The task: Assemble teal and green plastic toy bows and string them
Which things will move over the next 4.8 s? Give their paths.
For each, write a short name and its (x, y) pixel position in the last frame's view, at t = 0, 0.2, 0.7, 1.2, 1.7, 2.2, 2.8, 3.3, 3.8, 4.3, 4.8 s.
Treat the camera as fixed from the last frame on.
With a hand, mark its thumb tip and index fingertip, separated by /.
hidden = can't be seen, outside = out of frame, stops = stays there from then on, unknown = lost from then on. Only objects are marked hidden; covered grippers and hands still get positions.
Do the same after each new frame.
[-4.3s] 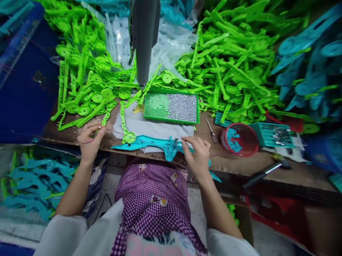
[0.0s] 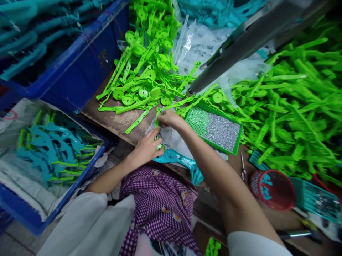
thin dark wire with small end piece: (164, 129) (163, 129) hidden hidden hidden (162, 132) (157, 137) (159, 134) hidden hidden hidden
left hand: (163, 148)/(162, 145) (163, 148)/(162, 145) (162, 148)/(162, 145) (161, 150)/(161, 137) (153, 125)/(158, 124) (157, 128)/(158, 123) stops
right hand: (158, 119)/(160, 123) (157, 120)/(160, 122) (158, 120)/(160, 123) (157, 122)/(155, 123) (160, 135)/(153, 128) (163, 131)/(159, 128) (155, 138)/(157, 139) (162, 132)/(159, 132) (155, 136)/(158, 139) (157, 137)/(157, 138) (161, 138)/(159, 140)

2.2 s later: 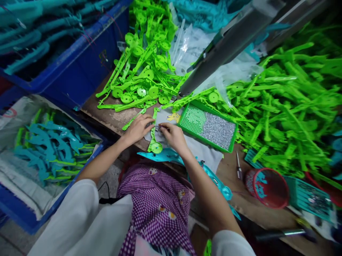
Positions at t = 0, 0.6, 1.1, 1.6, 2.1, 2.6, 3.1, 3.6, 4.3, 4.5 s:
thin dark wire with small end piece: (159, 129) (155, 134) (157, 131) hidden hidden hidden (157, 137) (157, 136) (158, 134) (158, 133)
left hand: (154, 125)/(156, 121) (154, 125)/(155, 121) (153, 125)/(155, 121) (154, 125)/(156, 121) (153, 125)/(156, 121) (154, 126)/(156, 122) (155, 128)/(156, 123) (154, 135)/(157, 125) stops
right hand: (161, 128)/(157, 126) (153, 134)/(155, 136) (159, 129)/(156, 129) (153, 133)/(156, 136) (154, 134)/(154, 136) (158, 135)/(157, 137) (157, 136)/(159, 138) (156, 136)/(159, 139) (158, 138)/(156, 134) (158, 139)/(155, 136)

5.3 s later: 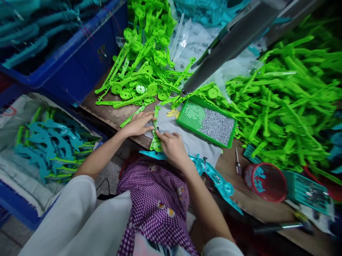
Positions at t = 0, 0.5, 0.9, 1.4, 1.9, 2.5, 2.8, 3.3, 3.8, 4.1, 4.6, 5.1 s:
thin dark wire with small end piece: (158, 129) (157, 131) (157, 131) (158, 131) (158, 132) (158, 132) (158, 132) (158, 132) (160, 138) (161, 139) (163, 143) (162, 140)
left hand: (153, 129)/(156, 121) (154, 130)/(156, 121) (155, 132)/(155, 121) (154, 132)/(156, 121) (155, 133)/(157, 121) (156, 133)/(156, 122) (155, 132)/(157, 123) (156, 128)/(157, 122) (159, 128)/(157, 123) (160, 133)/(158, 123) stops
right hand: (162, 140)/(155, 132) (157, 133)/(156, 135) (156, 133)/(157, 136) (158, 132)/(158, 136) (157, 133)/(160, 137) (160, 136)/(158, 136) (162, 135)/(157, 132) (159, 139)/(154, 133) (157, 143)/(155, 145) (156, 146)/(154, 143) (160, 149)/(157, 144) (163, 146)/(161, 145)

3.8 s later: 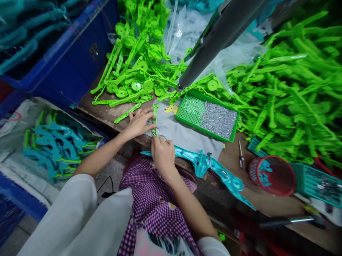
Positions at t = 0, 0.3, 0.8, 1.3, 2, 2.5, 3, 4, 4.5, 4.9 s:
thin dark wire with small end piece: (158, 135) (160, 136) (161, 140) (160, 137) (160, 137) (160, 137) (162, 137) (166, 140) (169, 146) (171, 147)
left hand: (157, 125)/(155, 120) (159, 130)/(156, 120) (158, 130)/(156, 120) (159, 132)/(155, 119) (157, 133)/(155, 119) (158, 132)/(156, 118) (157, 133)/(155, 119) (155, 135)/(166, 132) (154, 143)/(166, 150) (155, 143)/(165, 150)
right hand: (155, 140)/(154, 142) (155, 143)/(153, 140) (159, 146)/(155, 142) (162, 143)/(160, 142) (161, 142)/(160, 141) (165, 144)/(161, 140) (166, 149)/(160, 143) (171, 157)/(167, 152) (175, 153)/(173, 152) (178, 150)/(176, 151)

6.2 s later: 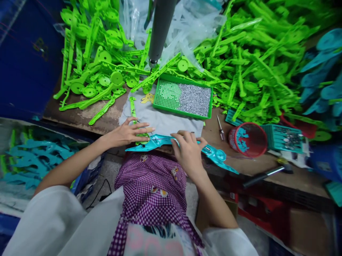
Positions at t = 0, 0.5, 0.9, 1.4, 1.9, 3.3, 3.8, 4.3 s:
thin dark wire with small end piece: (159, 136) (153, 136) hidden hidden hidden (138, 126) (138, 126) hidden
left hand: (138, 138)/(149, 141) (135, 130)/(149, 128) (149, 135)/(150, 134) (154, 136)/(153, 136) (153, 136)/(153, 137) (127, 131)/(136, 128) (128, 133)/(137, 128) (129, 133)/(136, 130)
right hand: (171, 139)/(169, 135) (160, 144)/(159, 138) (161, 142)/(159, 136) (162, 143)/(159, 135) (162, 143)/(159, 135) (143, 138)/(140, 132) (142, 138)/(139, 131) (136, 129)/(133, 124)

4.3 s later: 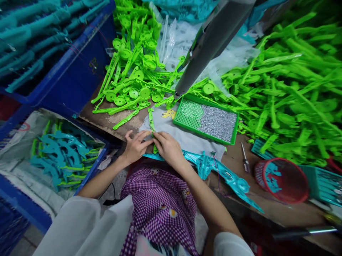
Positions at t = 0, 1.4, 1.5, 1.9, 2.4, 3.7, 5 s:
left hand: (147, 142)/(154, 141) (153, 139)/(154, 139) (153, 139)/(154, 139) (156, 138)/(155, 139) (169, 157)/(171, 144) (167, 160)/(172, 150) (151, 142)/(155, 141)
right hand: (155, 140)/(152, 134) (167, 147)/(164, 142) (171, 150)/(168, 144) (181, 153)/(179, 147) (177, 151)/(176, 150) (177, 153)/(176, 151) (163, 150)/(158, 145)

